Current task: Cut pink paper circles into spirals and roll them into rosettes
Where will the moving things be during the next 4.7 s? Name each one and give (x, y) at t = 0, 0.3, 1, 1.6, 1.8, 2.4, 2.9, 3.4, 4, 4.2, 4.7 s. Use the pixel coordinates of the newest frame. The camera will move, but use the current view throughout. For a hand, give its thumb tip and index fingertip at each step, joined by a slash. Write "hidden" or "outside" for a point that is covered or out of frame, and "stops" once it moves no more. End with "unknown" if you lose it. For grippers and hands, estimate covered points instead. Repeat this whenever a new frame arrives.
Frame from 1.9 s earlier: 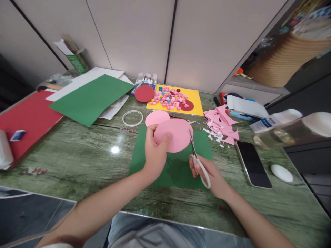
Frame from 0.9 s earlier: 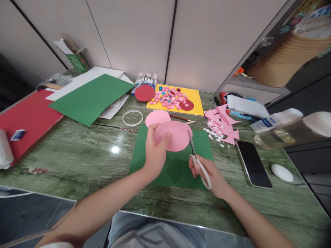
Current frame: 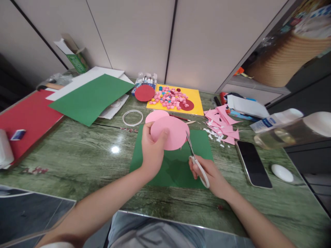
white-handled scissors: (194, 158) (196, 160) (198, 158) (201, 157) (202, 157) (207, 154) stops
right hand: (191, 163)/(194, 175) (193, 164)/(194, 174) (194, 163)/(196, 173) (198, 162)/(204, 174) (199, 162)/(203, 172) (204, 160)/(206, 169) stops

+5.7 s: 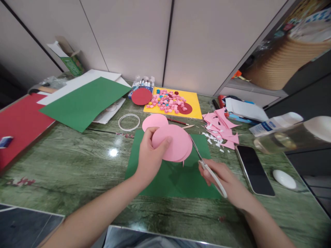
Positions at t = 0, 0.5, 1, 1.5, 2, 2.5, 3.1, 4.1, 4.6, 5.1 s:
pink paper circle with spiral edge: (172, 143) (171, 142) (173, 142) (173, 142) (172, 134) (174, 133) (178, 138) stops
white-handled scissors: (204, 163) (203, 163) (229, 143) (232, 142) (231, 141) (212, 164) (209, 166) stops
left hand: (169, 137)/(163, 133) (168, 136)/(162, 132) (171, 136)/(165, 132) (173, 137)/(169, 135) (175, 141)/(170, 125) (175, 143)/(169, 127) (179, 150)/(175, 131) (180, 150)/(179, 140) (178, 147)/(179, 142) (180, 149)/(180, 137)
right hand: (200, 169)/(206, 181) (198, 168)/(204, 179) (231, 140)/(222, 154) (237, 137)/(225, 141) (240, 136)/(222, 138) (217, 170)/(201, 177) (211, 171)/(199, 180) (210, 171)/(201, 181) (208, 170)/(202, 181) (207, 169)/(200, 179)

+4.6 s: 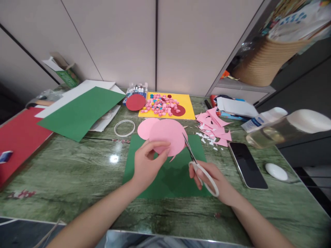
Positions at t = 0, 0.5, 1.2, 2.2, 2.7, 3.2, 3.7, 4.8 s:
right hand: (195, 169)/(192, 180) (194, 168)/(191, 178) (194, 167)/(190, 177) (192, 166)/(186, 174) stops

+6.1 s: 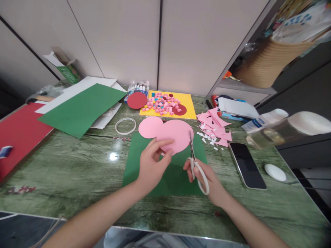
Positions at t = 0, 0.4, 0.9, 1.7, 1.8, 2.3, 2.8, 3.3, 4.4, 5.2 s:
left hand: (171, 151)/(174, 142) (171, 149)/(172, 140) (171, 151)/(172, 140) (168, 146)/(170, 138) (168, 147)/(169, 136) (171, 149)/(171, 139) (169, 148)/(172, 141) (170, 149)/(171, 139) (169, 147)/(170, 138) (169, 149)/(173, 142)

